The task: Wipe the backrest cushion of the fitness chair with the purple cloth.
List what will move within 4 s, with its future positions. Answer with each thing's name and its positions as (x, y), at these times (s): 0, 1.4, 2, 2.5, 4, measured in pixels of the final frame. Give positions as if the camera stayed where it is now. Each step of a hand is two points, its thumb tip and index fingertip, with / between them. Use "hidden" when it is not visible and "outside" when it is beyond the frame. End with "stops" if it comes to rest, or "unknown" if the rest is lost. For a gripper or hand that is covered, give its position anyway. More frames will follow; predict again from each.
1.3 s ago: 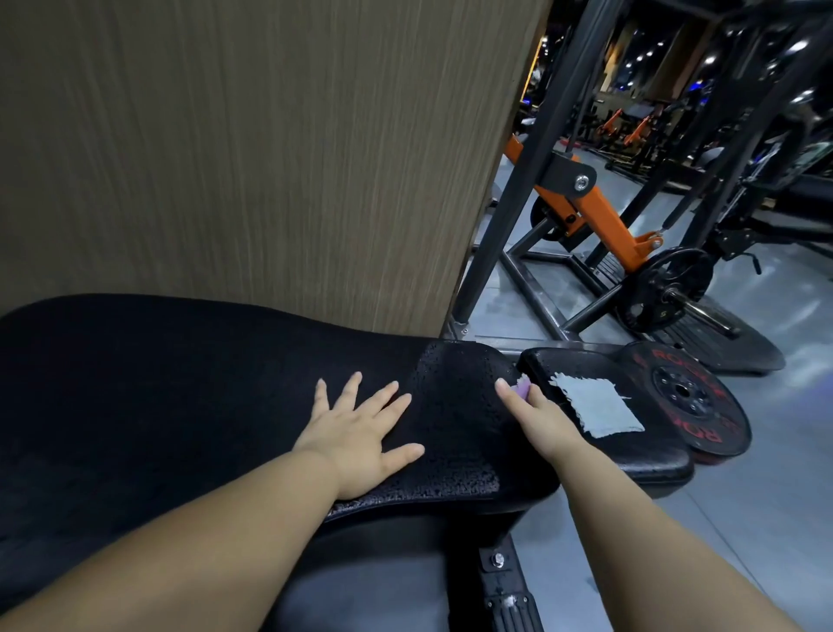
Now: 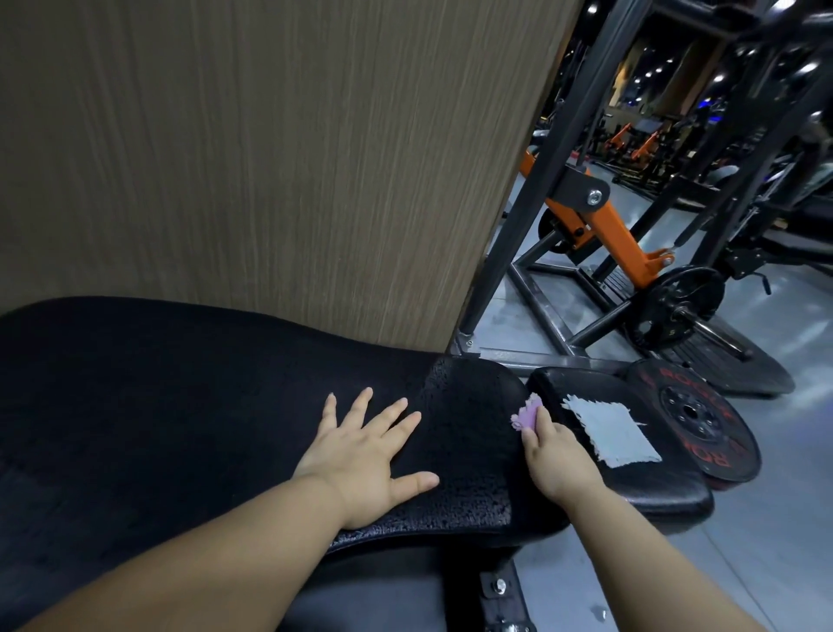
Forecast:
purple cloth: (527, 413) (526, 390) (530, 413) (517, 379) (477, 352)
right hand: (525, 424)/(537, 400) (510, 401)/(513, 393) (514, 432)/(527, 396) (493, 384)/(508, 384) (467, 356)/(477, 354)

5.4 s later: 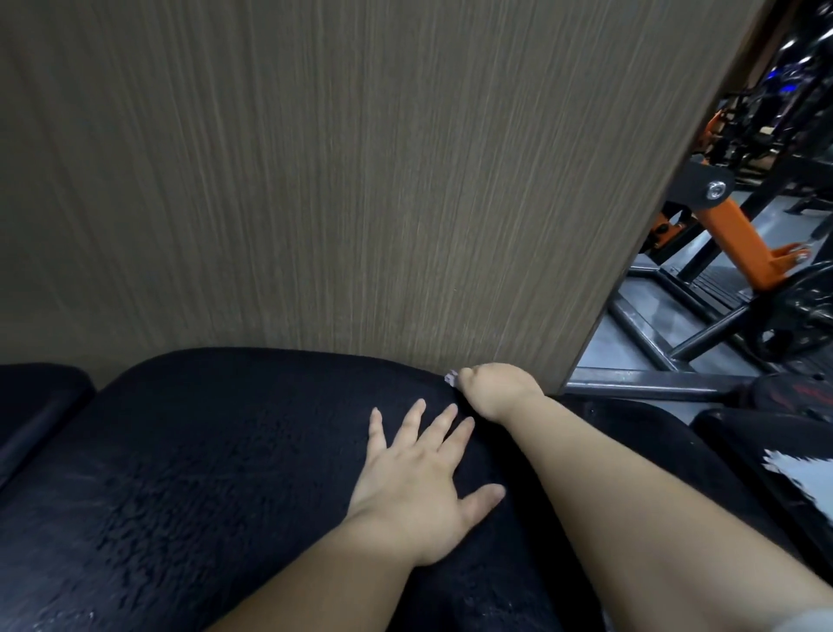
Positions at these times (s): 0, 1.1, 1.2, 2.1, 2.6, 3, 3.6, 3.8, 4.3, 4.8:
purple cloth: (452, 379) (447, 382) (474, 387) (534, 397) (460, 386) (516, 394) (516, 395) (542, 396) (377, 367) (497, 397)
left hand: (501, 478)/(471, 406) (501, 477)/(471, 407) (501, 477)/(471, 407) (501, 474)/(470, 400) (488, 465)/(459, 398) (464, 466)/(441, 400) (373, 424)/(365, 372) (339, 421)/(331, 370) stops
right hand: (457, 368)/(469, 379) (455, 371)/(463, 389) (481, 373)/(488, 392) (533, 384)/(547, 399) (466, 377)/(465, 389) (529, 382)/(529, 393) (521, 386)/(518, 399) (548, 386)/(550, 394) (375, 360)/(387, 368) (499, 386)/(508, 397)

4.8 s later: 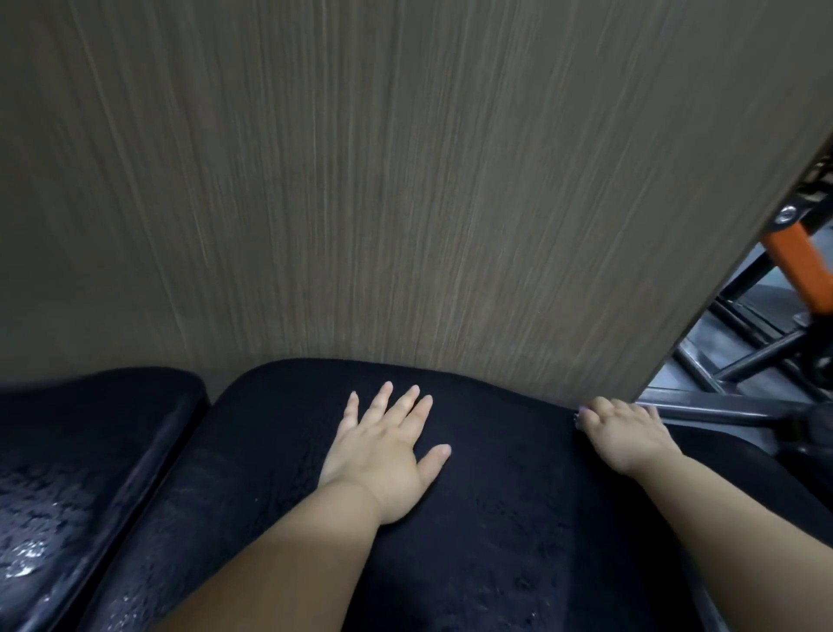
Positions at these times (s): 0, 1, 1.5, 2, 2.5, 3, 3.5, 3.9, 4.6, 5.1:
purple cloth: (579, 420) (576, 417) (450, 384) (535, 405) (379, 375) (464, 381) (329, 367) (405, 374) (274, 371) (266, 368)
left hand: (445, 438)/(427, 386) (445, 436)/(427, 386) (446, 437)/(427, 385) (416, 449)/(403, 395) (380, 448)/(369, 391) (352, 455)/(338, 396) (347, 454)/(324, 393) (337, 461)/(317, 399) (327, 467)/(306, 402) (309, 452)/(299, 402)
right hand: (584, 409)/(588, 420) (583, 406)/(586, 423) (458, 373)/(466, 385) (540, 397)/(546, 409) (382, 361)/(394, 370) (460, 375)/(472, 387) (328, 360)/(339, 368) (400, 367)/(410, 383) (273, 374)/(256, 373) (255, 370)/(252, 378)

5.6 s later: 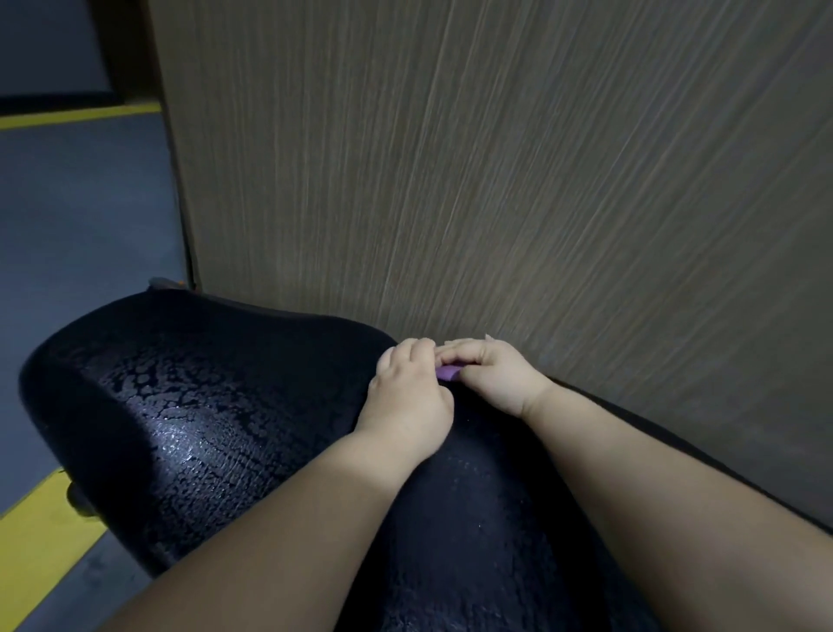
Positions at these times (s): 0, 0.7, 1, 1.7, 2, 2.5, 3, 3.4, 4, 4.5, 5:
purple cloth: (448, 373) (483, 361) (475, 369) (459, 441) (439, 476) (416, 543) outside outside outside (495, 590) (501, 389)
left hand: (432, 376)/(438, 343) (484, 354)/(458, 354) (474, 372)/(451, 333) (454, 450)/(435, 391) (435, 497)/(422, 424) (407, 567)/(395, 479) outside/(370, 547) outside/(397, 629) outside/(480, 584) (466, 562)/(459, 486) (494, 567)/(453, 465)
right hand: (448, 379)/(425, 371) (527, 421)/(528, 374) (527, 419)/(530, 373) (530, 418)/(538, 377) (532, 427)/(545, 391) (541, 461)/(556, 419) (551, 507)/(560, 453) (554, 527)/(562, 469) outside/(524, 583) outside/(425, 556) (514, 413)/(500, 368)

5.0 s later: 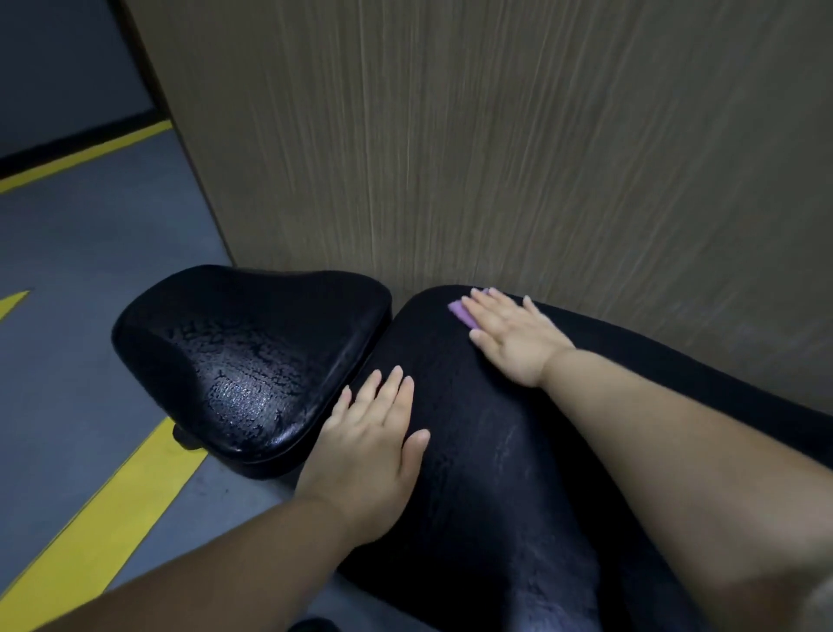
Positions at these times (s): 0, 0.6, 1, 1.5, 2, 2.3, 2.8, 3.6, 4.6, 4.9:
purple cloth: (465, 311) (455, 424) (462, 530) (542, 327) (557, 330) (545, 494) (604, 560) (642, 340) (761, 532) (728, 421)
left hand: (421, 427)/(410, 369) (413, 429)/(410, 363) (430, 446)/(431, 375) (441, 437)/(438, 374) (441, 439)/(442, 374) (438, 432)/(440, 379) (583, 457)/(578, 408) (585, 454)/(584, 399) (693, 480)/(672, 422) (700, 484)/(677, 420)
right hand: (474, 329)/(465, 295) (464, 480)/(443, 408) (490, 604)/(453, 521) (549, 348)/(540, 310) (552, 353)/(552, 312) (554, 565)/(525, 468) (636, 629)/(579, 525) (648, 355)/(643, 325) (787, 600)/(721, 489) (740, 452)/(720, 400)

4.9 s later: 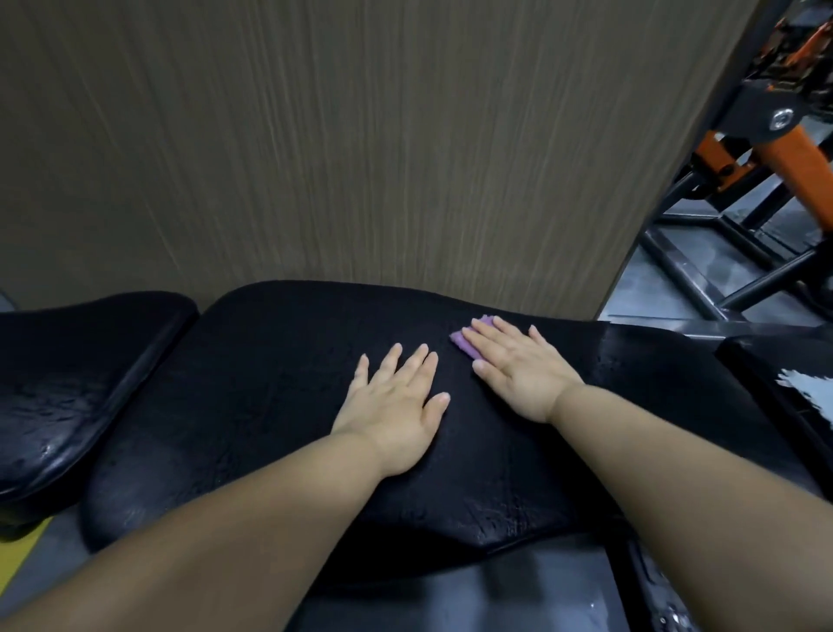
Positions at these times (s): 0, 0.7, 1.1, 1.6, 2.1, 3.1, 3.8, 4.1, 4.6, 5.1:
purple cloth: (470, 337) (482, 341) (524, 444) (525, 374) (531, 313) (618, 434) (600, 317) (631, 345) (706, 427) (662, 335)
left hand: (443, 389)/(433, 346) (442, 386)/(437, 344) (443, 390)/(437, 348) (488, 396)/(473, 351) (493, 397)/(480, 351) (505, 396)/(487, 353) (542, 407)/(516, 353) (539, 404)/(515, 352) (547, 406)/(532, 356) (594, 419)/(573, 362)
right hand: (477, 358)/(467, 324) (478, 366)/(477, 327) (533, 492)/(516, 440) (525, 400)/(516, 356) (533, 321)/(531, 300) (646, 480)/(604, 410) (600, 324)/(598, 307) (629, 365)/(629, 330) (709, 453)/(698, 402) (658, 348)/(661, 321)

